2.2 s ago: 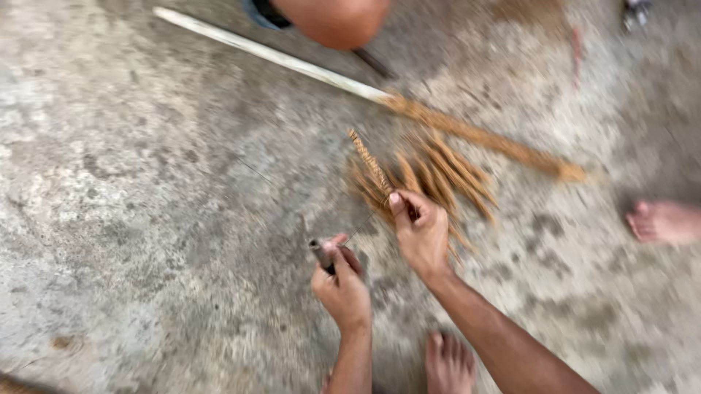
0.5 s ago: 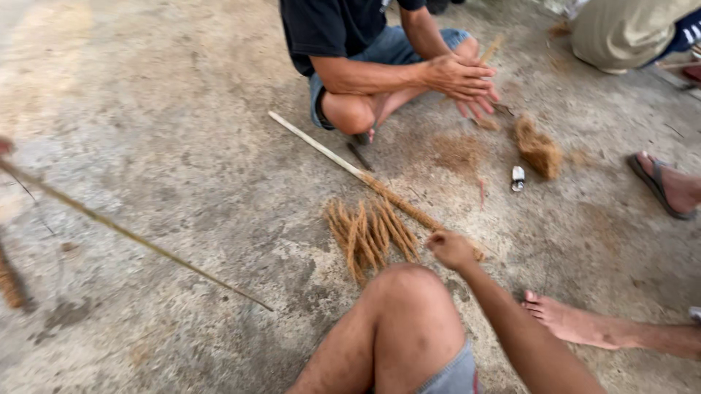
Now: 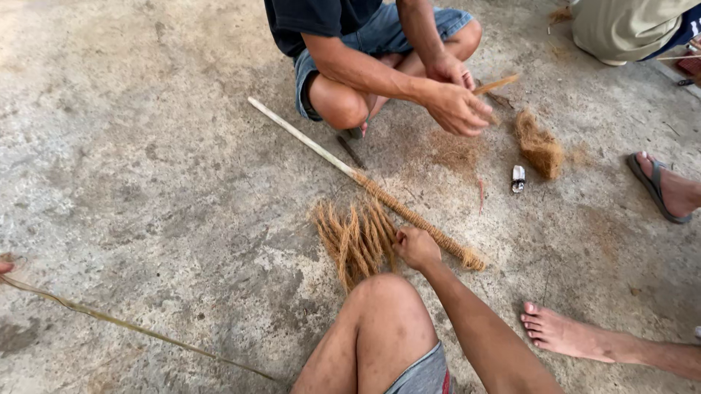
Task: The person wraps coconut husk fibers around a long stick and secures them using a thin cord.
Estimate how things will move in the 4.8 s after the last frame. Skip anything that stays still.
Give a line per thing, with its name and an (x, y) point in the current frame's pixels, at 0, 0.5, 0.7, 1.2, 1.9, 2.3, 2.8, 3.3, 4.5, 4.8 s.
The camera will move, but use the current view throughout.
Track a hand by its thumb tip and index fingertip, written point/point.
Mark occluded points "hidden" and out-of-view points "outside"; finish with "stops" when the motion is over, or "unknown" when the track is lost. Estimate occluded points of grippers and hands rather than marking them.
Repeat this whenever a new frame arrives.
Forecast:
thin stick with fiber-wrapped end: (54, 281) (60, 322) (39, 266) (100, 335) (63, 345) (50, 346) (55, 343) (54, 337) (72, 335) (62, 341)
dark metal tube with thread: hidden hidden (20, 298) (18, 301) outside outside outside outside outside outside
tuft of coconut husk fiber: hidden (412, 205) (358, 205) (108, 312) (82, 313) (48, 292) (44, 294) (52, 280) (58, 277) (52, 264)
right hand: (394, 246)/(399, 243) (399, 237)/(403, 235) (354, 242)/(359, 241) (116, 331)/(147, 335) (85, 316)/(102, 320) (62, 286)/(71, 293) (52, 286)/(64, 293) (75, 271)/(87, 279) (77, 286)/(84, 291) (77, 271)/(84, 273)

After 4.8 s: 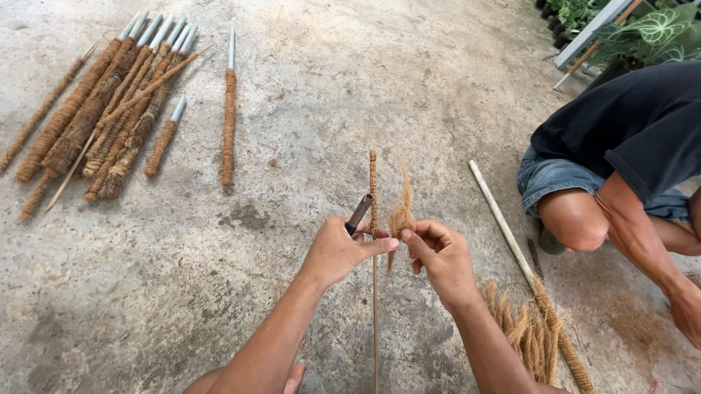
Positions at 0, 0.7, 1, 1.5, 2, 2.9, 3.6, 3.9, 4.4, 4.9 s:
tuft of coconut husk fiber: (401, 220) (393, 221) (398, 224) (392, 236) (393, 237) (392, 249) (394, 244) (388, 249) (372, 266) (373, 263)
left hand: (395, 247)/(380, 243) (389, 243)/(369, 252) (385, 241)/(372, 249) (387, 236)/(382, 239) (387, 239)/(382, 242) (392, 237)/(382, 243) (389, 240)/(378, 237) (388, 241)/(383, 238) (381, 234)/(374, 249) (381, 229)/(368, 216)
right hand: (406, 233)/(403, 236) (400, 239)/(396, 245) (415, 234)/(411, 245) (401, 241)/(392, 248) (401, 235)/(397, 244) (397, 242)/(394, 246) (406, 238)/(402, 241) (392, 252)/(385, 254) (380, 260)/(367, 255) (379, 263)/(368, 245)

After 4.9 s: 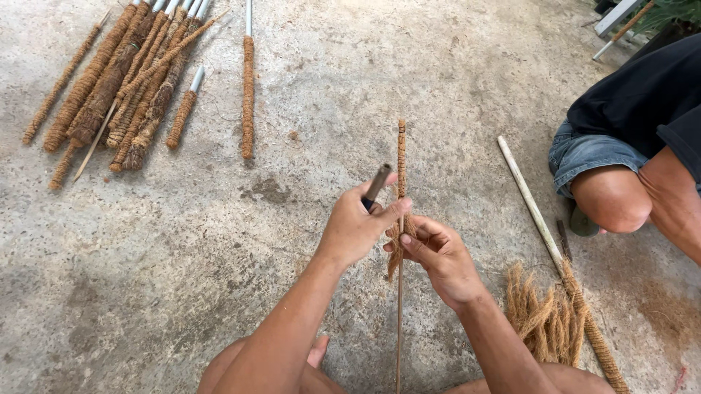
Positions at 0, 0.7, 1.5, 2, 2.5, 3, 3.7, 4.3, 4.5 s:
thin stick with fiber-wrapped end: (401, 254) (399, 251) (379, 259) stops
dark metal tube with thread: (376, 186) (331, 172) (363, 194) (371, 200) (367, 203) stops
tuft of coconut husk fiber: (398, 241) (394, 243) (374, 249) (373, 248) (377, 244) (385, 255) (383, 253) (377, 251) (374, 252)
left hand: (409, 206)/(394, 193) (350, 175)/(365, 202) (369, 200)/(362, 219) (366, 206)/(367, 198) (367, 206)/(371, 205) (360, 212)/(374, 191) (365, 205)/(368, 204) (364, 207)/(373, 195) (369, 203)/(368, 211)
right hand: (404, 240)/(394, 223) (403, 236)/(392, 232) (379, 244)/(367, 233) (377, 243)/(365, 235) (387, 239)/(376, 212) (384, 238)/(372, 227) (378, 236)/(380, 206) (379, 237)/(361, 218) (380, 234)/(364, 229)

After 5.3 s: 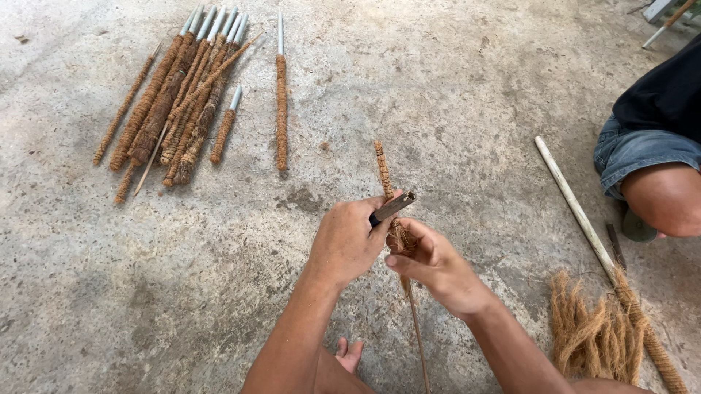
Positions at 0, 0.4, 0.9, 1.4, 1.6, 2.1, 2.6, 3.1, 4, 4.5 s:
thin stick with fiber-wrapped end: (403, 266) (404, 266) (402, 268) (401, 269) (401, 269) (404, 270) (406, 268) (410, 238) (430, 240) (424, 249)
dark metal tube with thread: (391, 209) (392, 211) (387, 212) (385, 215) (384, 214) (383, 213) (384, 224) (358, 220) (356, 225) (353, 226)
tuft of coconut husk fiber: (401, 243) (404, 238) (400, 245) (399, 263) (401, 269) (403, 279) (399, 248) (394, 214) (414, 227) (407, 239)
left hand: (394, 208)/(394, 219) (396, 212)/(399, 209) (390, 214)/(394, 210) (392, 216)/(398, 202) (394, 216)/(395, 210) (383, 217)/(390, 201) (388, 229)/(389, 230) (397, 222)/(387, 230) (392, 218)/(396, 222) (393, 219)/(397, 217)
right hand: (388, 261)/(379, 236) (389, 242)/(390, 236) (383, 249)/(382, 252) (391, 244)/(378, 243) (395, 241)/(376, 240) (400, 234)/(384, 247) (404, 231)/(388, 243) (402, 219)/(386, 232) (403, 232)/(397, 229) (401, 261)/(394, 228)

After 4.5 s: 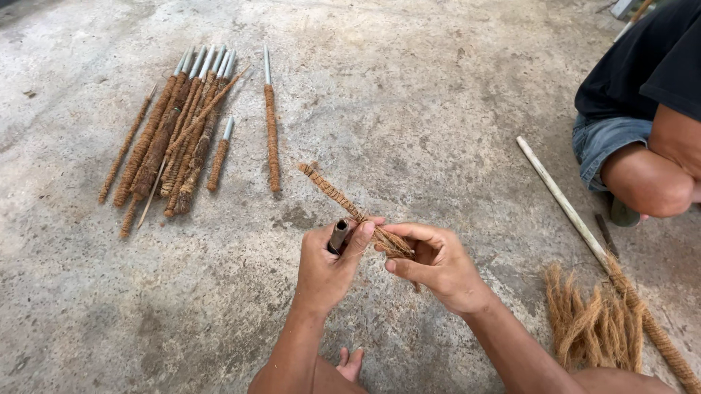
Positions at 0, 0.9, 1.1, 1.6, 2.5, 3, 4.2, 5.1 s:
thin stick with fiber-wrapped end: (407, 252) (397, 264) (392, 268) (391, 256) (387, 260) (385, 263) (392, 278) (387, 279)
dark metal tube with thread: (338, 235) (361, 234) (355, 230) (349, 226) (346, 225) (338, 225) (343, 232) (339, 237)
tuft of coconut husk fiber: (392, 243) (391, 257) (384, 261) (371, 234) (381, 251) (379, 251) (385, 265) (386, 265)
left hand: (374, 226)/(380, 223) (378, 232)/(358, 262) (372, 230)/(357, 262) (371, 237)/(366, 258) (379, 242)/(370, 253) (375, 237)/(381, 239) (379, 231)/(388, 230) (375, 236)/(375, 241)
right hand: (388, 265)/(379, 235) (378, 259)/(377, 235) (374, 255)/(375, 241) (375, 248)/(375, 239) (380, 260)/(381, 249) (382, 262)/(381, 250) (395, 242)/(378, 241) (388, 239)/(371, 233)

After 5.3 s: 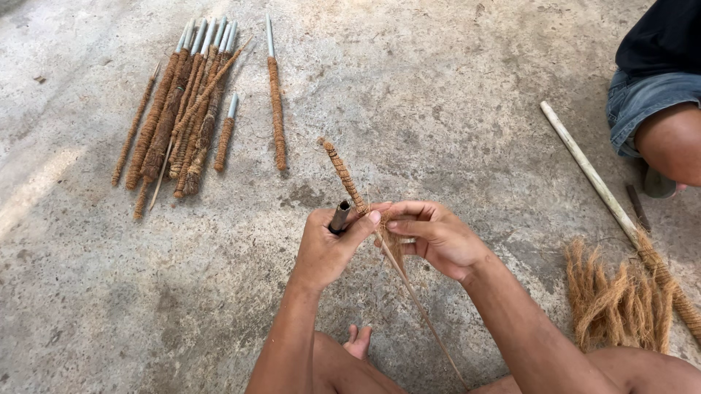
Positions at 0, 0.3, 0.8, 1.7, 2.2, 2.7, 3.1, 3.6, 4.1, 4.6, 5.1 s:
dark metal tube with thread: (338, 217) (337, 219) (339, 217) (344, 217) (336, 225) (340, 224) (335, 227) (334, 226) (338, 224) (345, 228) (343, 231)
tuft of coconut husk fiber: (392, 243) (407, 234) (386, 248) (392, 255) (387, 249) (399, 257) (392, 254) (380, 245) (390, 232) (408, 247) (354, 274)
left hand: (378, 218)/(384, 211) (378, 220)/(383, 218) (379, 216)/(381, 208) (384, 217)/(393, 213) (378, 223)/(384, 216) (378, 223)/(361, 250) (376, 223)/(376, 224) (373, 224)/(377, 220) (374, 220)/(368, 240) (373, 223)/(344, 252) (375, 227)/(356, 253)
right hand: (391, 224)/(377, 215) (397, 211)/(385, 203) (394, 235)/(368, 225) (388, 224)/(372, 235) (379, 226)/(367, 234) (381, 231)/(356, 224) (388, 248)/(392, 255) (392, 250)/(384, 253) (400, 233)/(382, 229) (391, 219)/(384, 235) (367, 251)/(363, 256)

